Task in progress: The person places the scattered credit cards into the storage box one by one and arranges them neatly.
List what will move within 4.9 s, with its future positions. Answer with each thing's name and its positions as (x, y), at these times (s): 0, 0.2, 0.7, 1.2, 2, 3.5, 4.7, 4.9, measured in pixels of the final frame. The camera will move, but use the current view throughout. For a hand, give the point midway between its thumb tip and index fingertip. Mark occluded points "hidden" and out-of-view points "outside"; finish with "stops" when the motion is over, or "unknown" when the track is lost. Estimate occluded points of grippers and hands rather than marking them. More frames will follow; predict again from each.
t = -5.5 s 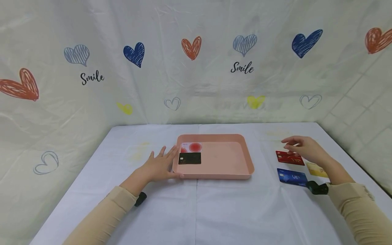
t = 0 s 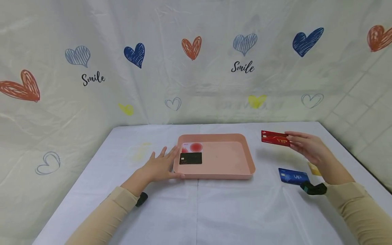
red VIP card: (276, 139) (272, 139) (263, 140) (254, 142) (237, 146) (210, 154) (200, 161) (198, 162)
right hand: (292, 134) (288, 134) (279, 135) (268, 137) (251, 141) (224, 148) (213, 156) (211, 157)

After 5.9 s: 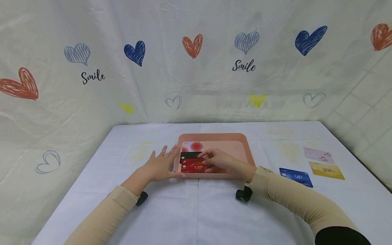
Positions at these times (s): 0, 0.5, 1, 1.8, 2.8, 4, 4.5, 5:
right hand: (205, 159) (204, 165) (204, 167) (206, 167) (213, 159) (254, 141) (267, 137) (284, 134)

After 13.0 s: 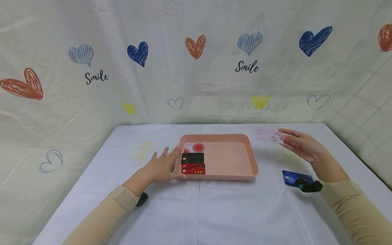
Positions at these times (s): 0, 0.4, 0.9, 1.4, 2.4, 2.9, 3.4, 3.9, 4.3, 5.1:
pale pink floral card: (270, 135) (258, 136) (240, 139) (228, 141) (218, 144) (218, 144) (218, 145) stops
right hand: (288, 134) (275, 133) (258, 136) (244, 138) (232, 139) (232, 140) (231, 141) (230, 142) (229, 145) (228, 149)

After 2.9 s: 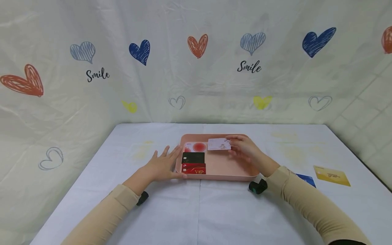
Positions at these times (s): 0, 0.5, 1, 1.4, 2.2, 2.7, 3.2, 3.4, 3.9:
right hand: (233, 140) (232, 141) (231, 142) (230, 145) (229, 149) (229, 149) (229, 149) (229, 149) (231, 145)

